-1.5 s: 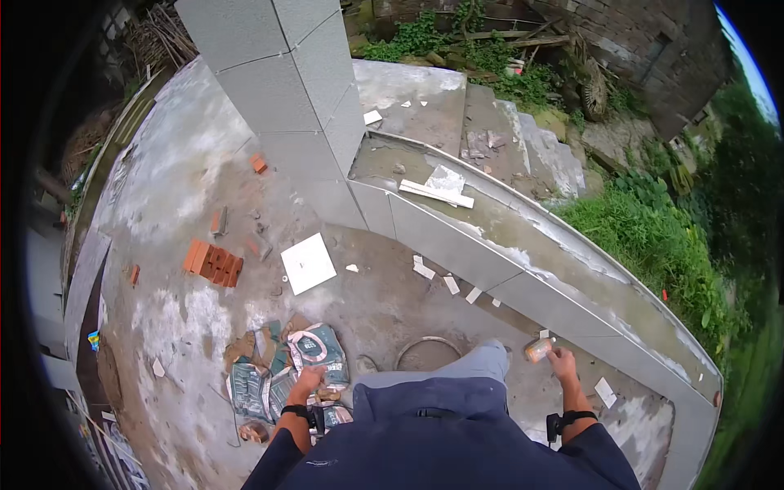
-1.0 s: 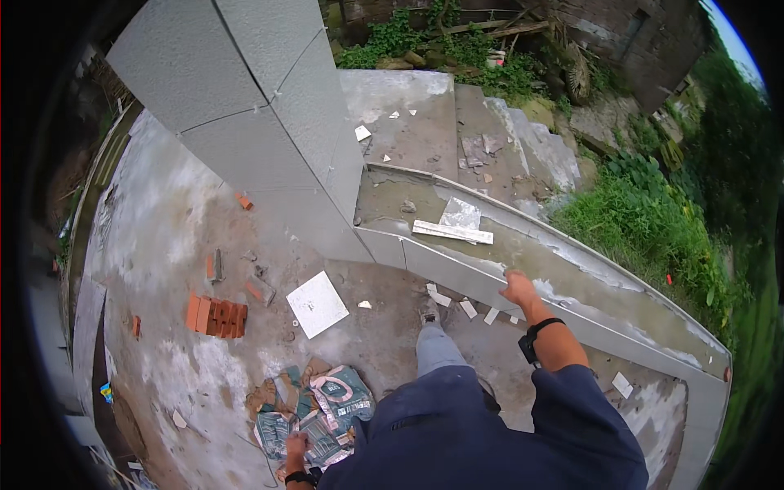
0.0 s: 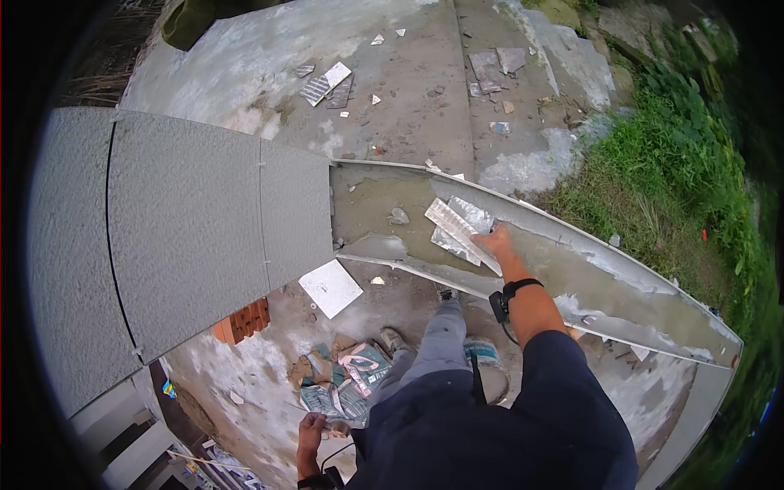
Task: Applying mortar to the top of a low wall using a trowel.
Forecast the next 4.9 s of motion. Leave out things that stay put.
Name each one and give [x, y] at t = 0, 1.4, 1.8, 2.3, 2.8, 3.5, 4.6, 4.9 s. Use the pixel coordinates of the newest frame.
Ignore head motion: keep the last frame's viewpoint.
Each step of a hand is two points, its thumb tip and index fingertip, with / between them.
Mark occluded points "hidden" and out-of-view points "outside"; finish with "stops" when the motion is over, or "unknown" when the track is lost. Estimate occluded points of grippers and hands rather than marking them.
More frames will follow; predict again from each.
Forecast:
bunch of white tile offcuts: [463, 230] [357, 348] [339, 371] [334, 368] [334, 368] hidden hidden hidden
left hand: [322, 416]/[324, 418] [380, 454]/[383, 455] [411, 456]/[416, 456] [399, 448]/[403, 446] [389, 438]/[393, 434] [317, 385]/[319, 384] [548, 464]/[550, 460] [550, 466]/[550, 462]
right hand: [475, 238]/[494, 227] [373, 343]/[374, 335] [351, 368]/[353, 358] [377, 350]/[375, 339] [407, 221]/[403, 207] [413, 425]/[425, 401] outside outside

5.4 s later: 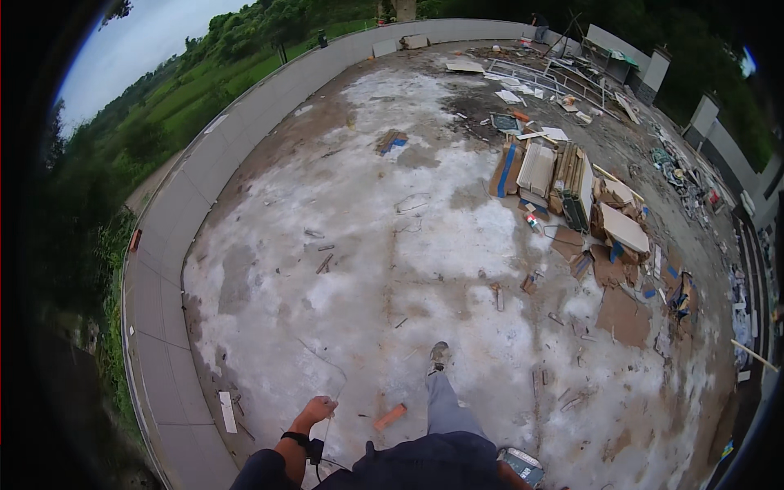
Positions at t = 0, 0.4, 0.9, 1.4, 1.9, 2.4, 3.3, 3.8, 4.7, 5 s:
left hand: [335, 404]/[333, 409] [311, 319]/[310, 328] [353, 192]/[351, 198] [359, 124]/[358, 127] [372, 86]/[371, 89] [393, 67]/[392, 68] [396, 50]/[394, 52] [397, 45]/[396, 45] [415, 32]/[414, 32] [415, 32]/[415, 34]
right hand: [489, 458]/[488, 460] [530, 260]/[534, 266] [473, 225]/[476, 229] [475, 127]/[477, 131] [462, 109]/[463, 113] [455, 88]/[455, 91] [450, 69]/[453, 72] [448, 38]/[449, 40] [450, 38]/[451, 40] [459, 30]/[460, 31]

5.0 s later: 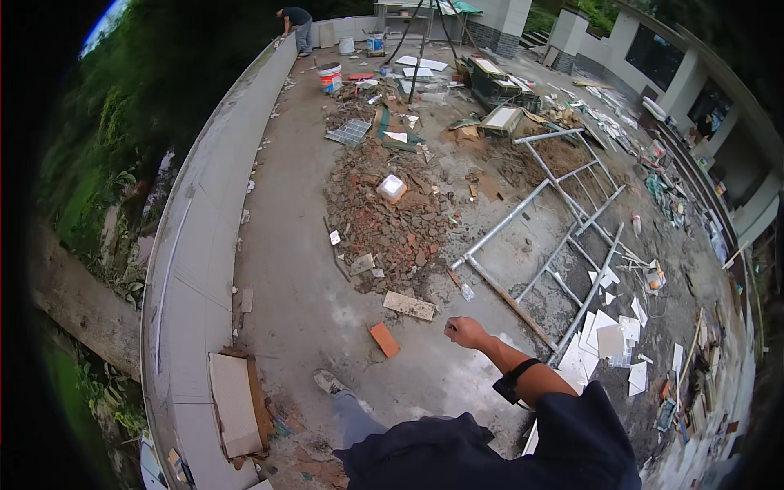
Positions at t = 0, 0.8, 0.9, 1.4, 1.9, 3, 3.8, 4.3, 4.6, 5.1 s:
left hand: outside [204, 265]/[201, 267] [202, 258]/[201, 260] [231, 161]/[228, 163] [237, 129]/[235, 130] [270, 72]/[268, 74] [310, 69]/[309, 70] [309, 60]/[306, 64] [302, 65]/[301, 68] [309, 64]/[308, 66]
right hand: [445, 335]/[448, 335] [338, 213]/[344, 215] [331, 172]/[337, 175] [312, 168]/[318, 172] [316, 111]/[319, 114] [322, 74]/[324, 76] [309, 67]/[309, 69] [314, 63]/[312, 66] [314, 73]/[316, 75] [306, 75]/[307, 78]

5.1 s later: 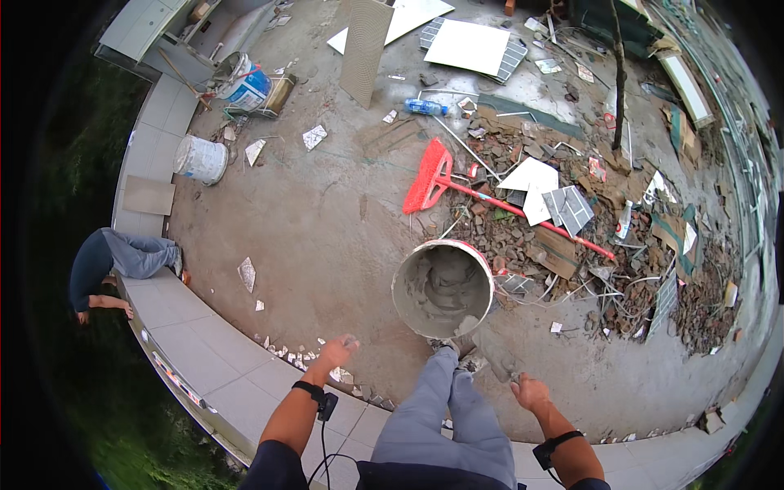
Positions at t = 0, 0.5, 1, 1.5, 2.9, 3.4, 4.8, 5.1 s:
red-handled trowel: [495, 353] [474, 335] [468, 327] [493, 380] [533, 478] [648, 473] [697, 454] [715, 443]
white and red mortar bucket: [442, 289] [442, 289] [442, 289] [442, 289] [503, 283] [641, 317] [738, 356] [745, 351]
left hand: [360, 344]/[354, 340] [365, 287]/[360, 285] [335, 115]/[335, 118] [408, 238]/[403, 251] [516, 298]/[501, 295] [675, 330]/[667, 325] [752, 356]/[753, 355] [756, 356]/[757, 356]
right hand: [514, 386]/[525, 381] [484, 382]/[493, 372] [481, 377]/[489, 363] [508, 411]/[516, 409] outside outside [692, 463]/[690, 467] [710, 450]/[710, 453]

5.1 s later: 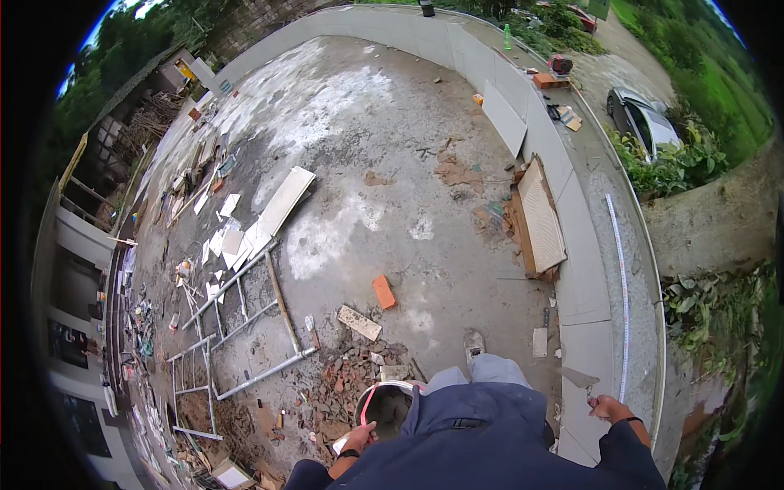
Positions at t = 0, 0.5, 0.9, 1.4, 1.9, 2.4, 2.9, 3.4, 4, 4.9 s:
red-handled trowel: [582, 381] [538, 151] [511, 114] [427, 45] [399, 29] [342, 27] [332, 25] [296, 31] [275, 40] [265, 45]
white and red mortar bucket: [390, 409] [361, 288] [351, 211] [326, 143] [312, 110] [289, 91] [273, 87] [258, 93] [243, 93] [231, 87]
left hand: [375, 426]/[373, 436] [344, 291]/[343, 299] [332, 207]/[331, 213] [317, 134]/[315, 136] [303, 103]/[301, 105] [285, 84]/[285, 84] [268, 84]/[268, 83] [257, 87]/[257, 88] [238, 91]/[239, 92] [229, 84]/[228, 85]
right hand: [590, 415]/[598, 408] [554, 181]/[560, 176] [528, 127]/[531, 119] [441, 50]/[445, 47] [406, 27]/[410, 24] [350, 24]/[352, 22] [334, 24]/[335, 22] [298, 31]/[300, 30] [277, 36]/[279, 34] [264, 45]/[265, 44]

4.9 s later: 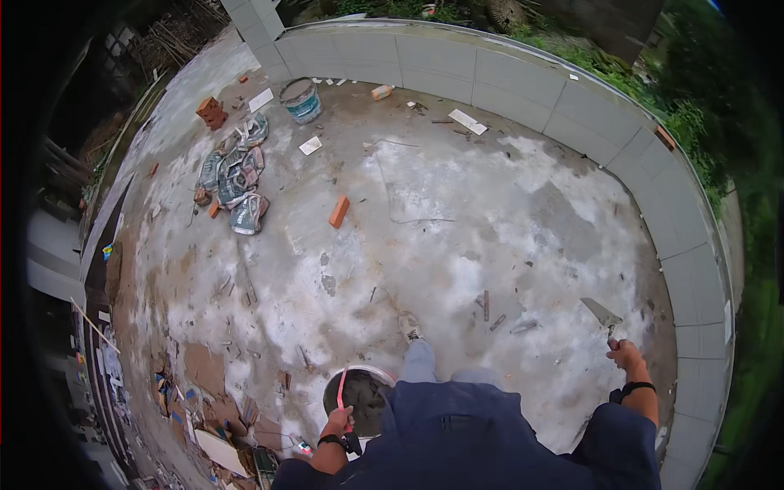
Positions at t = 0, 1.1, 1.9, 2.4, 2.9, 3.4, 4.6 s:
red-handled trowel: [603, 316] hidden [367, 99] [318, 78] [294, 93] [298, 93] [284, 109]
white and red mortar bucket: [359, 399] [416, 180] [396, 158] [383, 146] stops
left hand: [353, 409]/[350, 415] [408, 180]/[412, 180] [241, 132]/[239, 140] [226, 155]/[224, 158] [229, 108]/[230, 108] [247, 85]/[249, 88] [256, 86]/[264, 88]
right hand: [609, 356]/[619, 354] [522, 242]/[531, 255] [370, 106]/[377, 108] [317, 82]/[325, 82] [286, 98]/[292, 100] [290, 96]/[292, 98] [275, 108]/[276, 111]

